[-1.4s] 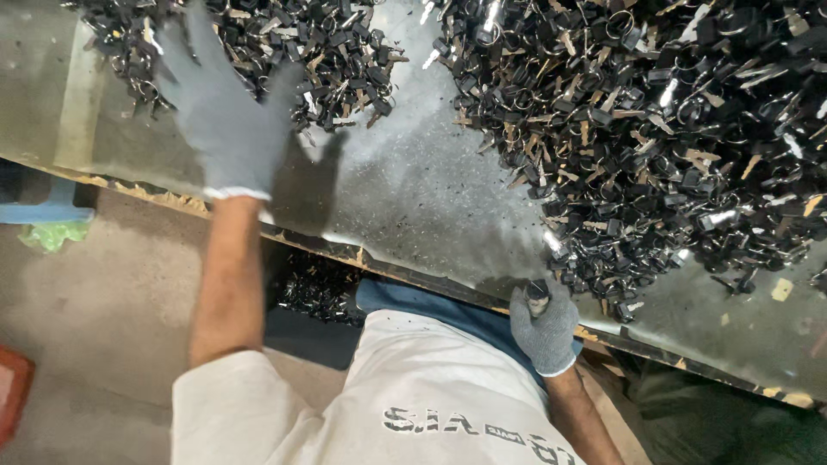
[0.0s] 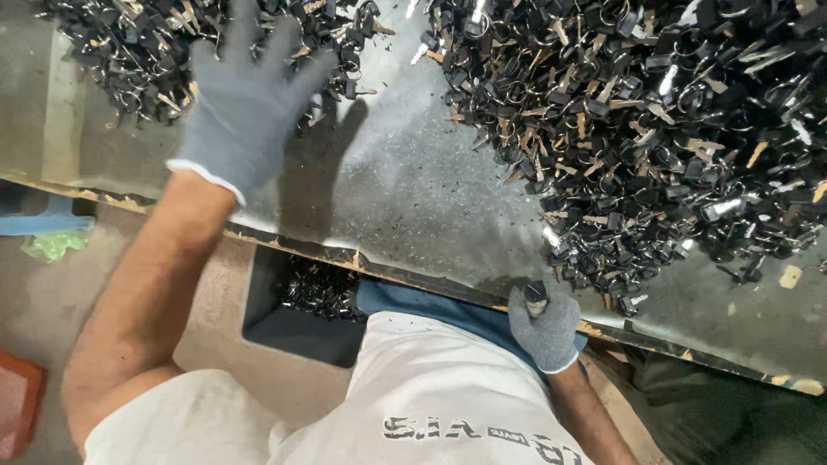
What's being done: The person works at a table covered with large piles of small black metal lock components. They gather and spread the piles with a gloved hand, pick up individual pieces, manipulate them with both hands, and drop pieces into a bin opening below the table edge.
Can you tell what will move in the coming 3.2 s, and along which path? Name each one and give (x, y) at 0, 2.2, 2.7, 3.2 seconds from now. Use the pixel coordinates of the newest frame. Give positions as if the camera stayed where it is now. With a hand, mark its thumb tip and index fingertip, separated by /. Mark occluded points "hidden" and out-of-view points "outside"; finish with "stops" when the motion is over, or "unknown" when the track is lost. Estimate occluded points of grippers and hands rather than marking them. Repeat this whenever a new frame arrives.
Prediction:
right hand: (516, 292)/(536, 277) (512, 292)/(529, 290) (513, 289)/(534, 287) (513, 287)/(527, 293)

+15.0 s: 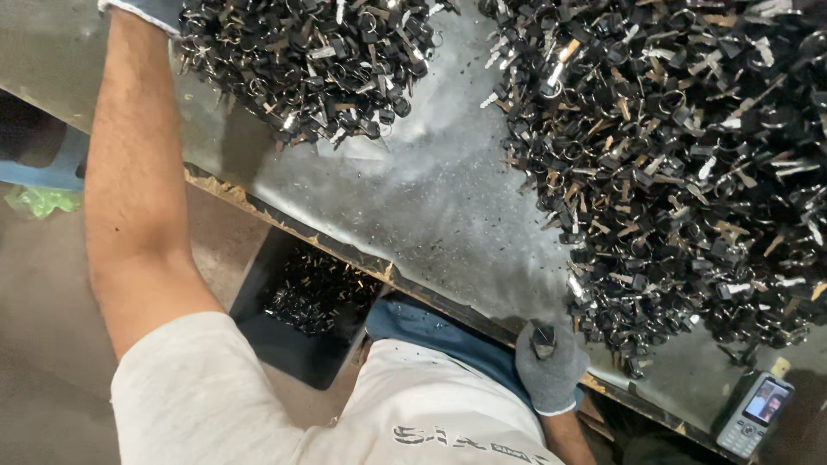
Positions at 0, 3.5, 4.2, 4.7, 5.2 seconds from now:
right hand: (527, 323)/(544, 324) (533, 309)/(542, 316) (532, 315)/(542, 326) (538, 306)/(547, 313) (537, 315)/(553, 319)

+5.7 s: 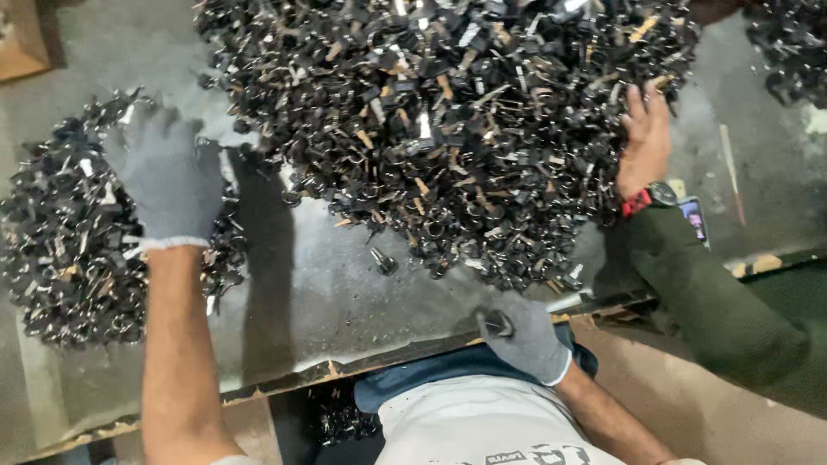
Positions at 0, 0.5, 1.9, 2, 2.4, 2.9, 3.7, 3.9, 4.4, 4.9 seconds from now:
small black cylindrical tool: (498, 324) (701, 222) (719, 230) (747, 247) (652, 285) (573, 318) (551, 311) stops
small pile of black keys and locks: (116, 226) (142, 233) (142, 233) (142, 233) (142, 233) (142, 233) (142, 233) (142, 233) (142, 233) (102, 286)
large pile of black keys and locks: (446, 110) (466, 122) (462, 132) (462, 136) (459, 141) (480, 149) (449, 139) (446, 144) stops
left hand: (224, 150)/(207, 137) (457, 197)/(401, 143) (459, 193)/(403, 142) (459, 193)/(405, 143) (461, 197)/(397, 145) (428, 246)/(387, 198) (328, 206)/(290, 188) (270, 193)/(240, 178) (267, 194)/(262, 188) (193, 187)/(192, 184)
right hand: (488, 318)/(497, 312) (673, 222)/(696, 218) (695, 212)/(713, 209) (712, 225)/(728, 237) (628, 269)/(648, 271) (557, 292)/(566, 302) (537, 285)/(541, 293) (535, 283)/(540, 292) (540, 282)/(545, 293) (543, 283)/(550, 294)

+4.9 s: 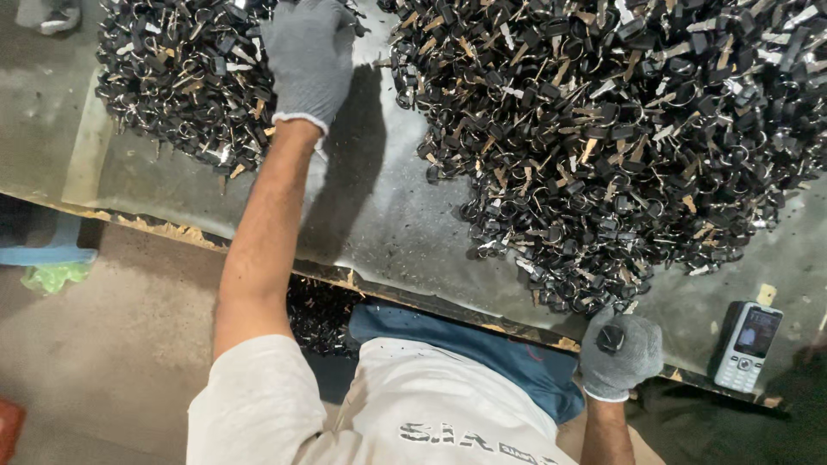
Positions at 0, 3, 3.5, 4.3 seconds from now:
small black cylindrical tool: (610, 338) (617, 341) (632, 357) (676, 333)
small pile of black keys and locks: (213, 75) (224, 61) stops
large pile of black keys and locks: (601, 129) hidden (629, 154) (635, 194)
right hand: (611, 308)/(614, 321) (617, 312)/(624, 327) (629, 320)/(637, 335) (640, 307)/(657, 312)

